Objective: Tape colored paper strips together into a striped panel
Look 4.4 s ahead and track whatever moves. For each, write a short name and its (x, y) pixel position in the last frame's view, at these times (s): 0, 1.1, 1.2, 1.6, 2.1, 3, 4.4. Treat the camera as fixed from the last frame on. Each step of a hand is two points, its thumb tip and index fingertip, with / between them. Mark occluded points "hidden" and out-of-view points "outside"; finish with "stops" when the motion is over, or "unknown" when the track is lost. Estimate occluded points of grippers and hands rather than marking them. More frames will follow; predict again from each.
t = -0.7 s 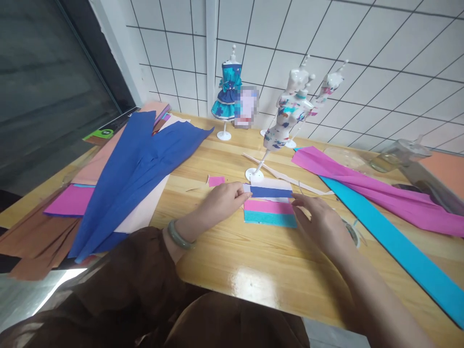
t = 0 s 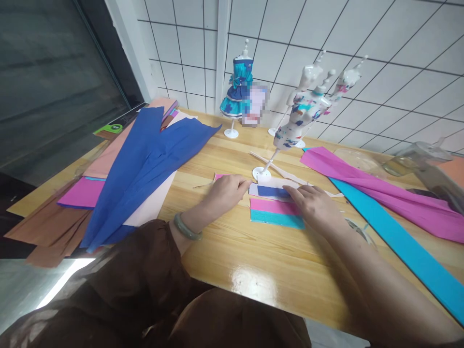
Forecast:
dark blue paper strip: (274, 192) (289, 220) (287, 222) (282, 218) (283, 235) (281, 233) (279, 230)
left hand: (252, 183)/(244, 196) (280, 216)/(274, 179) (277, 217)/(272, 183) (271, 214)/(266, 186) (264, 231)/(267, 202) (258, 223)/(262, 196) (258, 223)/(263, 201)
right hand: (297, 199)/(285, 189) (302, 222)/(293, 203) (300, 226)/(291, 206) (307, 238)/(304, 218) (312, 242)/(311, 224) (308, 238)/(312, 221) (305, 232)/(312, 218)

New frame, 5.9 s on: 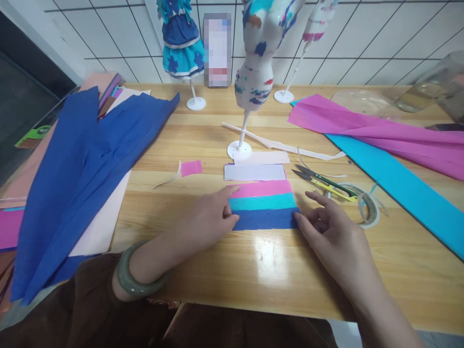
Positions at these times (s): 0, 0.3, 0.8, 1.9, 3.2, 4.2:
left hand: (236, 217)/(243, 188) (235, 217)/(243, 188) (234, 219)/(242, 186) (231, 188)/(231, 168) (240, 214)/(242, 185) (239, 213)/(240, 183)
right hand: (297, 214)/(304, 194) (297, 213)/(304, 194) (298, 213)/(307, 194) (247, 252)/(241, 221) (290, 240)/(284, 212) (291, 246)/(288, 220)

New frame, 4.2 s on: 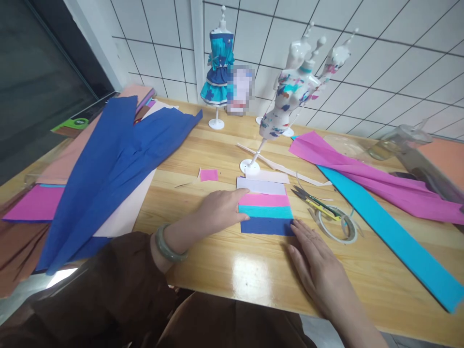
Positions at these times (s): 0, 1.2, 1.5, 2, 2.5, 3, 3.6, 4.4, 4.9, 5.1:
yellow and green thread snips: (315, 203) (315, 203) (315, 203) (315, 203) (315, 203) (315, 203) (315, 203) (342, 207) (381, 238) (359, 244)
left hand: (247, 218)/(249, 193) (264, 199)/(264, 210) (265, 200)/(263, 211) (256, 191)/(251, 201) (246, 175)/(232, 194) (251, 183)/(242, 191) (249, 180)/(246, 194) (251, 184)/(245, 197) stops
right hand: (288, 250)/(288, 228) (268, 217)/(267, 211) (270, 218)/(268, 220) (319, 206)/(319, 206) (329, 200)/(333, 203) (334, 196)/(337, 197) (336, 212)/(346, 194) (358, 217)/(354, 212) (362, 246)/(365, 251) (344, 243)/(349, 229)

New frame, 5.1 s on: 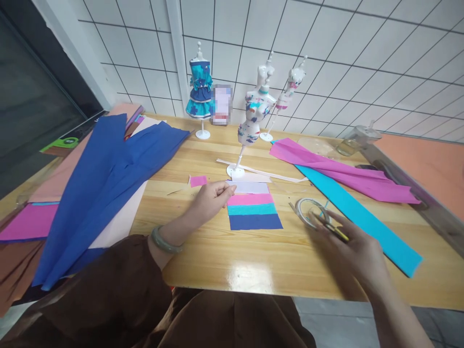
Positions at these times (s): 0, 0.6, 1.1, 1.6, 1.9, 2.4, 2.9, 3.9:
yellow and green thread snips: (331, 227) (316, 242) (282, 267) (285, 264) (292, 270) (289, 270) (323, 220) (296, 150)
white tape roll: (312, 214) (313, 211) (285, 227) (288, 228) (291, 229) (252, 226) (251, 222) (252, 233)
curled white tape backing scrap: hidden (322, 208) (305, 220) (286, 233) (290, 234) (299, 232) (307, 230) (272, 168)
left hand: (236, 188)/(231, 200) (242, 195)/(238, 203) (254, 230)/(259, 222) (256, 234)/(260, 228) (253, 214)/(254, 194) (249, 214)/(253, 196) (245, 210)/(250, 190) (246, 219)/(256, 196)
right hand: (321, 229)/(325, 217) (321, 240)/(308, 228) (288, 255)/(279, 241) (292, 257)/(282, 246) (291, 258)/(283, 248) (281, 249)/(278, 237) (306, 222)/(303, 224) (287, 163)/(290, 165)

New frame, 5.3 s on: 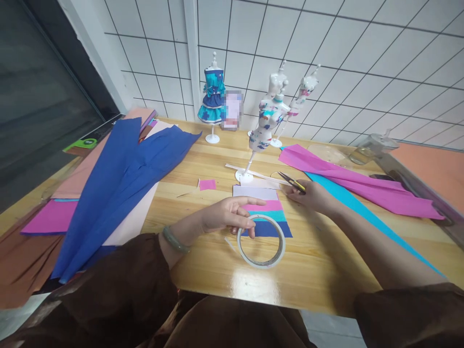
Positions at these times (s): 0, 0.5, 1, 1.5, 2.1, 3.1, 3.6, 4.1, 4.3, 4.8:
yellow and green thread snips: (293, 183) (303, 159) (301, 188) (296, 241) (291, 244) (285, 248) (296, 250) (317, 236) (319, 240) (315, 255)
white tape roll: (261, 242) (261, 240) (260, 220) (261, 206) (263, 209) (249, 203) (230, 191) stops
left hand: (257, 226)/(267, 205) (256, 225)/(265, 203) (256, 207)/(258, 189) (258, 209)/(260, 187) (268, 233)/(265, 196) (265, 229)/(261, 177) (255, 216)/(265, 181) (249, 216)/(263, 196) (246, 208)/(262, 199) (246, 208)/(265, 198)
right hand: (288, 194)/(296, 193) (297, 168)/(302, 170) unknown

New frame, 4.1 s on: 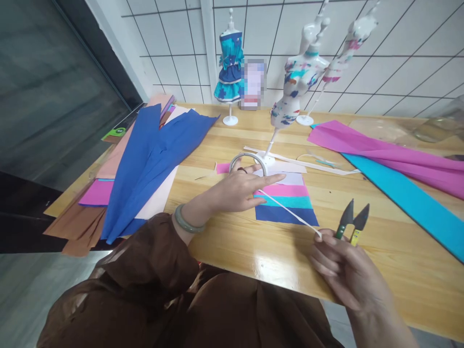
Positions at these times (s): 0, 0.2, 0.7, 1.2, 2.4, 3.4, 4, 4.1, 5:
yellow and green thread snips: (351, 225) (353, 230) (345, 246) (330, 252) (367, 247) (363, 241) (346, 195) (338, 190) (330, 189)
white tape roll: (248, 172) (247, 175) (250, 174) (254, 167) (258, 166) (258, 171) (244, 180) (244, 183) (240, 184)
left hand: (267, 200)/(285, 179) (264, 191)/(283, 182) (264, 191)/(286, 180) (263, 187)/(285, 178) (261, 186)/(289, 182) (261, 190)/(293, 184) (253, 193)/(269, 183) (254, 195)/(267, 183) (248, 198)/(266, 180)
right hand: (320, 236)/(322, 247) (319, 239)/(324, 251) (310, 250)/(311, 258) (301, 251)/(296, 253) (332, 246)/(328, 249) (322, 248)/(335, 256) (320, 208)/(328, 211) (318, 203)/(324, 205) (315, 202)/(320, 203)

